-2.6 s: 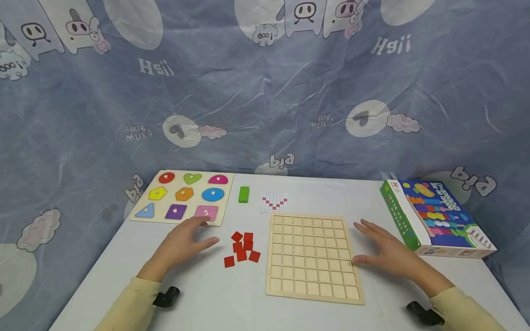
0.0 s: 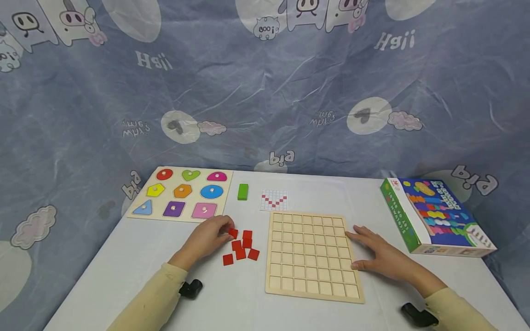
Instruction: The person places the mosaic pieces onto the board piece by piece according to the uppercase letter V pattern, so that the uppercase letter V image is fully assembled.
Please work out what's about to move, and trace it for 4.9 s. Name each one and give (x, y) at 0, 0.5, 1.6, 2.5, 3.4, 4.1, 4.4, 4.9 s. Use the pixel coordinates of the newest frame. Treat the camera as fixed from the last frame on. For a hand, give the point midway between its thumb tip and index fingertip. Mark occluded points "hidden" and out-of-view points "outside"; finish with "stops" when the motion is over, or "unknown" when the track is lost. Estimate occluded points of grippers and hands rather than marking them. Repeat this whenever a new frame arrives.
red square mosaic tile: (234, 234) (234, 232) (240, 228) (256, 231) (293, 252) (309, 267) (310, 269) (311, 271)
left hand: (238, 236) (238, 234) (244, 229) (261, 230) (298, 252) (314, 265) (316, 267) (316, 269)

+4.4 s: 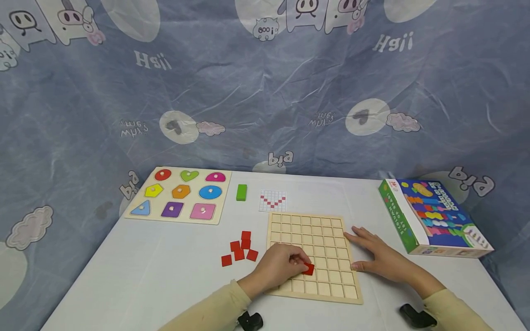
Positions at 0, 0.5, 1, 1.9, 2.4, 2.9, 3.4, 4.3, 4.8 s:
left hand: (314, 268) (315, 270) (316, 273) (316, 274) (302, 265) (283, 257) (267, 253) (259, 255) (258, 254)

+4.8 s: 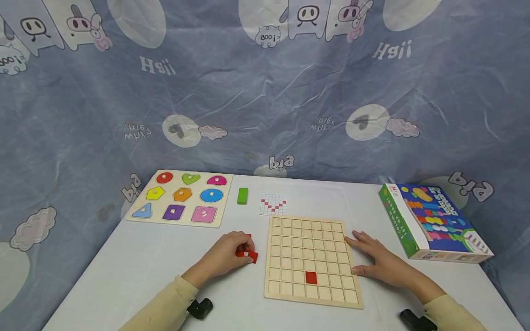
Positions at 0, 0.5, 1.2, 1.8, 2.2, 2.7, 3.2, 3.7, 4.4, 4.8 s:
red square mosaic tile: (253, 257) (253, 256) (255, 249) (260, 247) (269, 247) (282, 249) (301, 256) (317, 261) (322, 264) (323, 266)
left hand: (258, 257) (258, 256) (261, 249) (265, 245) (274, 246) (286, 248) (306, 255) (321, 259) (327, 264) (327, 265)

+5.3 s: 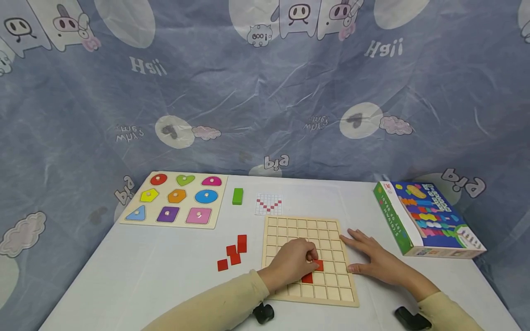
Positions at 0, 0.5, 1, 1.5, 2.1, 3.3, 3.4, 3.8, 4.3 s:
left hand: (323, 265) (323, 265) (308, 254) (294, 251) (275, 243) (248, 239) (248, 239) (249, 238) (249, 234)

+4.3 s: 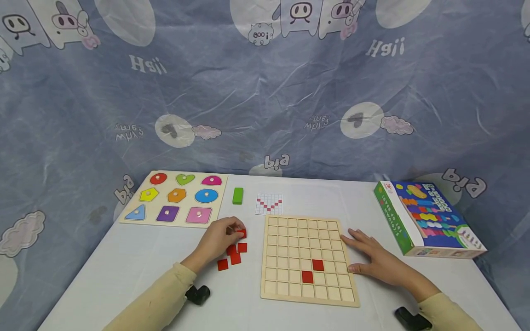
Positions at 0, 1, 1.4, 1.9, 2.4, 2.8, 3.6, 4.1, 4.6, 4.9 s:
red square mosaic tile: (242, 234) (250, 229) (259, 230) (274, 232) (293, 236) (308, 242) (326, 249) (328, 251) stops
left hand: (249, 234) (257, 229) (266, 230) (281, 232) (301, 237) (315, 241) (333, 250) stops

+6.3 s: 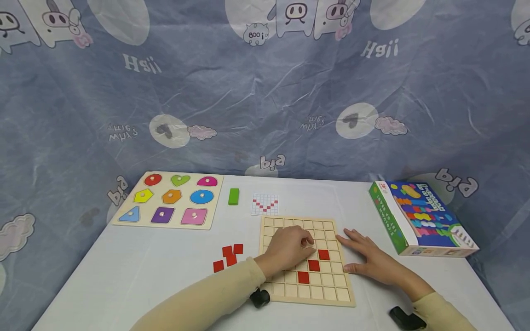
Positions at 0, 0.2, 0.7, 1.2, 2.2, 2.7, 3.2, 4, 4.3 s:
left hand: (319, 249) (313, 247) (298, 243) (286, 239) (251, 245) (245, 248) (246, 247) (245, 243) (246, 239)

